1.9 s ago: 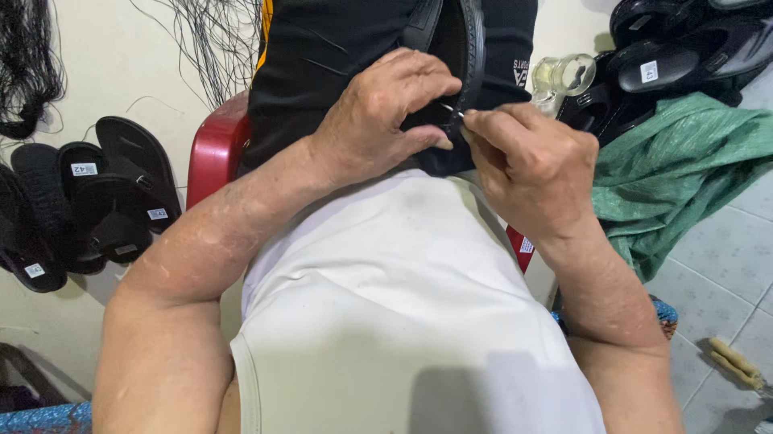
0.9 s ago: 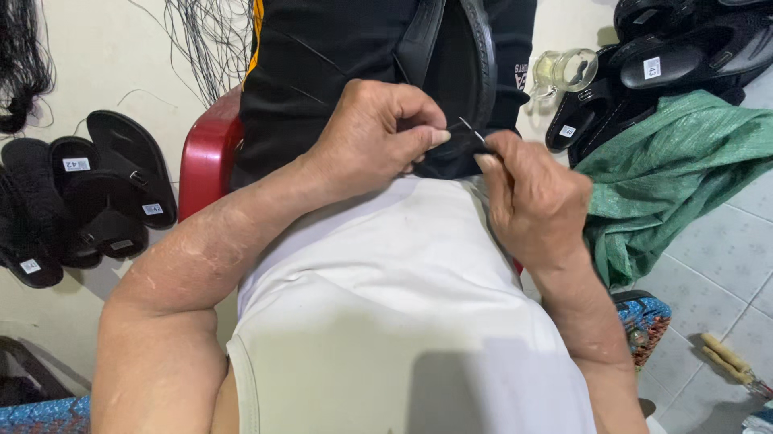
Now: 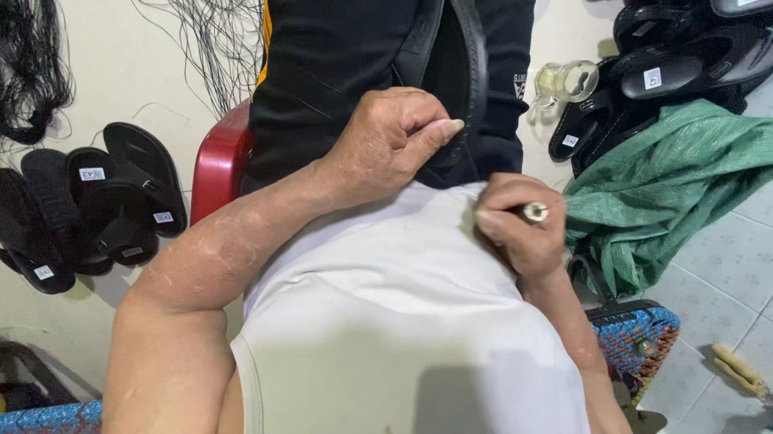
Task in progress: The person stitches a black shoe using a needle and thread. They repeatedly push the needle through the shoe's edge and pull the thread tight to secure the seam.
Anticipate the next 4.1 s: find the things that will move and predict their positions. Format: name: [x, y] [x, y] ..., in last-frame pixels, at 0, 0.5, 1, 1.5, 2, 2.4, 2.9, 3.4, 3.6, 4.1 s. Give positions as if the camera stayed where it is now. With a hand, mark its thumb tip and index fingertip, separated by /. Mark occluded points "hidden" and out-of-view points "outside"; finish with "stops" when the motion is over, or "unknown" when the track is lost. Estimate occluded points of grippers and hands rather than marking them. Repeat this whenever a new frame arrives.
stitching awl with hooked needle: [534, 212] [530, 156] [706, 123] [579, 173] [558, 132] [554, 151] [495, 156] [489, 143] [498, 143] [459, 122]
black stitching thread: [471, 159] [454, 144] [424, 106] [421, 106] [483, 131] [474, 144] [358, 94] [336, 74] stops
left hand: [457, 120]/[429, 141] [450, 155]/[436, 167] [403, 83]/[366, 127] [418, 131]/[407, 20] [451, 55]/[442, 87] [481, 103]/[465, 111] [128, 11]/outside [463, 162]/[462, 97] [463, 163]/[460, 100] [462, 161]/[453, 96]
right hand: [478, 211]/[484, 217] [464, 161]/[461, 141] [678, 99]/[684, 109] [538, 157]/[527, 163] [528, 139]/[509, 160] [500, 154]/[505, 182] [496, 173]/[503, 149] [497, 154]/[495, 144] [509, 144]/[497, 148] [469, 123]/[463, 128]

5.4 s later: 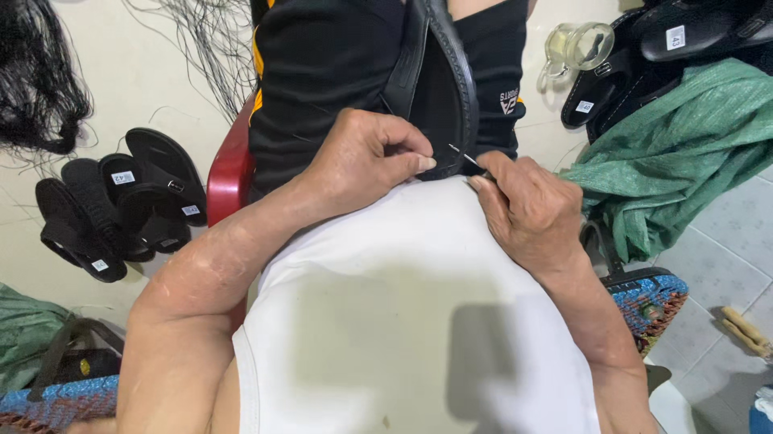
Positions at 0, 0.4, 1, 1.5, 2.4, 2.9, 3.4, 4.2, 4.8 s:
stitching awl with hooked needle: [481, 168] [475, 164] [515, 193] [534, 208] [708, 91] [548, 154] [535, 118] [469, 161] [479, 151]
black stitching thread: [442, 157] [439, 153] [473, 180] [471, 174] [407, 135] [477, 142] [500, 121] [368, 135] [368, 135]
left hand: [423, 159]/[434, 154] [431, 161]/[438, 152] [407, 141]/[410, 117] [430, 136]/[432, 149] [384, 117]/[355, 155] [442, 180]/[410, 143] [409, 155]/[400, 178] [177, 77]/[139, 56] [452, 167]/[437, 109]
right hand: [476, 177]/[481, 162] [470, 166]/[473, 152] [473, 197]/[493, 166] [480, 211]/[490, 213] [673, 73]/[682, 72] [501, 154]/[490, 143] [493, 139]/[501, 158] [475, 175]/[477, 161] [490, 145]/[493, 161]

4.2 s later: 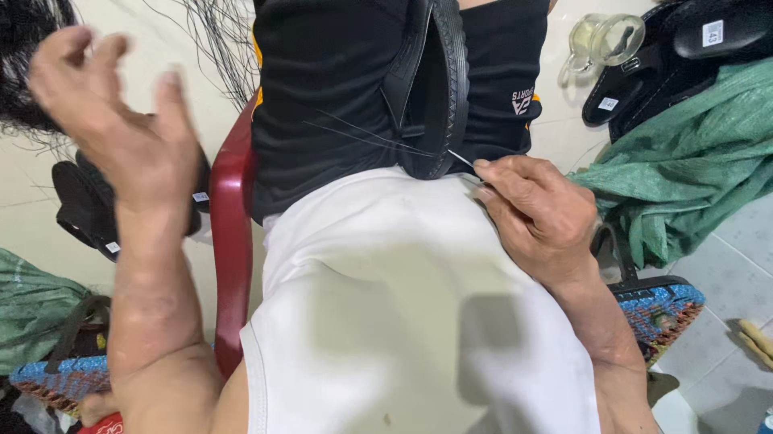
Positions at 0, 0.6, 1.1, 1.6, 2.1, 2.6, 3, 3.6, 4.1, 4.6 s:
black sandal with stitched sole: [432, 84] [439, 69] [437, 68] stops
stitching awl with hooked needle: [473, 166] [484, 158] [486, 154] [469, 152] [474, 154] [519, 208] [514, 168] [502, 183] [571, 187] [516, 163]
black stitching thread: [368, 135] [368, 135] [393, 140] [417, 144] [439, 148] [489, 178] [438, 141] [437, 143] [473, 167] [430, 162]
left hand: [171, 71]/[133, 49] [455, 173]/[440, 112] [449, 165]/[439, 109] [421, 160]/[423, 160] [430, 153]/[437, 138] [442, 134]/[436, 147] [418, 129]/[406, 151] [417, 124]/[404, 150] [426, 123]/[427, 139] [434, 173]/[428, 186]
right hand: [480, 181]/[482, 168] [495, 153]/[498, 170] [478, 149]/[462, 151] [468, 156]/[476, 146] [468, 157]/[471, 147] [510, 214]/[510, 197] [458, 160]/[464, 157] [446, 169]/[464, 148] [518, 210]/[517, 206] [448, 182]/[448, 155]

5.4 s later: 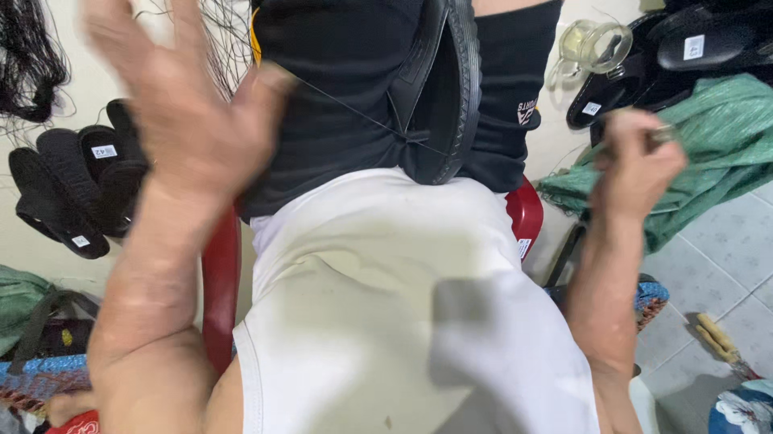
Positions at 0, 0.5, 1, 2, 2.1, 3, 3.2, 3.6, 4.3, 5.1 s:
black sandal with stitched sole: [441, 87] [441, 87] [441, 87] [445, 78] [446, 78] [449, 74] [446, 75] [447, 78] [452, 75] [441, 77]
stitching awl with hooked needle: [658, 136] [569, 126] [562, 181] [481, 164] [482, 163] [486, 155] [463, 150] [484, 156] [494, 161] [490, 159]
black stitching thread: [356, 108] [492, 138] [481, 168] [424, 145] [424, 145] [424, 145] [431, 144] [442, 143] [459, 140] [446, 151]
left hand: [291, 64]/outside [408, 149]/[415, 173] [463, 170]/[478, 162] [454, 178]/[442, 121] [452, 177]/[441, 122] [449, 167]/[446, 115] [451, 160]/[439, 126] [421, 153]/[435, 167] [441, 157]/[450, 144] [443, 157]/[441, 133]
right hand: [624, 115]/[615, 127] [540, 131]/[516, 155] [486, 183]/[506, 205] [490, 181]/[487, 167] [497, 177]/[488, 169] [473, 146]/[464, 149] [476, 154]/[473, 150] [484, 157]/[489, 148] [492, 179]/[500, 162] [512, 162]/[501, 158]

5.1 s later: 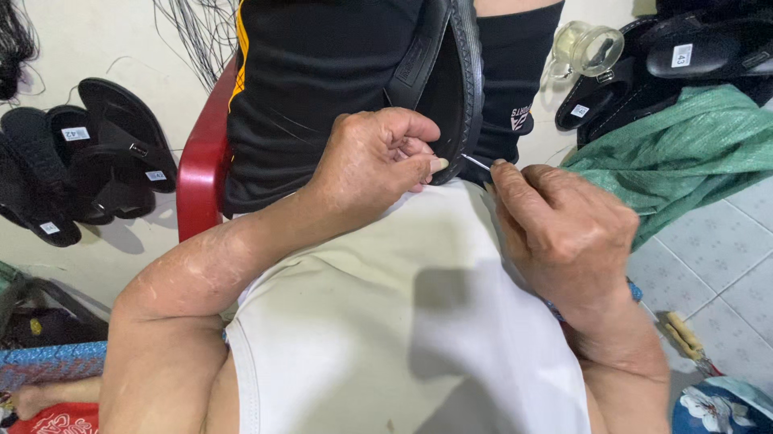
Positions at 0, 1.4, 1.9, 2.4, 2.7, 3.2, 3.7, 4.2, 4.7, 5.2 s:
stitching awl with hooked needle: [488, 169] [519, 209] [594, 204] [510, 195] [678, 92] [613, 156] [569, 134] [563, 194] [483, 167] [513, 167]
black stitching thread: [444, 159] [441, 154] [521, 185] [439, 172] [513, 132] [378, 122] [497, 146] [528, 166] [363, 133] [440, 148]
left hand: [440, 163]/[438, 139] [419, 152]/[428, 141] [436, 165]/[424, 170] [444, 193]/[433, 205] [413, 139]/[371, 183] [374, 125]/[329, 18] [425, 144]/[413, 175] [465, 185]/[465, 182] [262, 92]/[238, 79] [463, 175]/[458, 119]
right hand: [510, 173]/[499, 168] [467, 199]/[494, 174] [543, 218]/[524, 199] [449, 190]/[451, 175] [626, 71]/[626, 82] [580, 127]/[576, 129] [535, 147]/[514, 172] [511, 181]/[509, 200] [489, 184]/[494, 169] [520, 161]/[498, 162]

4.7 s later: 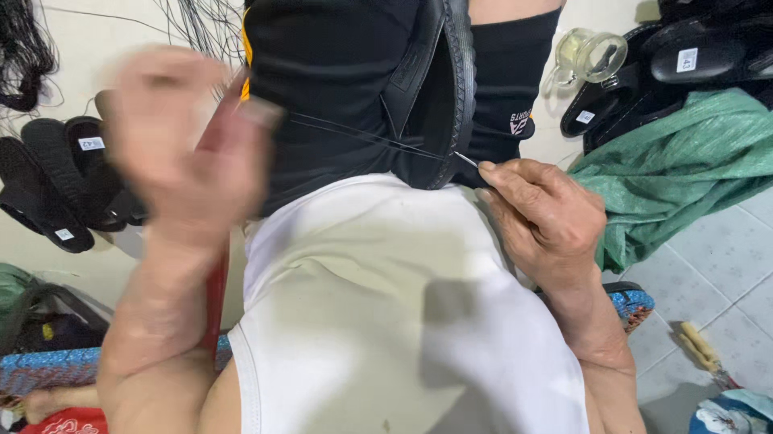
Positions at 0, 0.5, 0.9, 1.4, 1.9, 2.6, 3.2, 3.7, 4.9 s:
black sandal with stitched sole: [435, 90] [446, 78] [445, 72] [440, 83] [440, 81] [438, 65] [438, 83] stops
stitching awl with hooked needle: [478, 166] [507, 165] [481, 149] [477, 159] [476, 155] [517, 209] [566, 207] [508, 186] [561, 163]
black stitching thread: [356, 133] [434, 148] [380, 135] [295, 116] [440, 139] [478, 181] [479, 186] [433, 170] [414, 141]
left hand: [256, 92]/[232, 80] [458, 175]/[450, 118] [451, 167]/[443, 114] [418, 164]/[411, 181] [432, 137]/[433, 132] [445, 134]/[457, 106] [434, 131]/[433, 145] [426, 170]/[407, 178] [410, 175]/[392, 79]
right hand: [485, 184]/[488, 168] [514, 159]/[492, 160] [462, 141]/[463, 155] [471, 158]/[480, 152] [469, 155]/[478, 151] [497, 209]/[508, 189] [498, 208]/[492, 199] [445, 182]/[443, 163] [514, 152]/[503, 148]

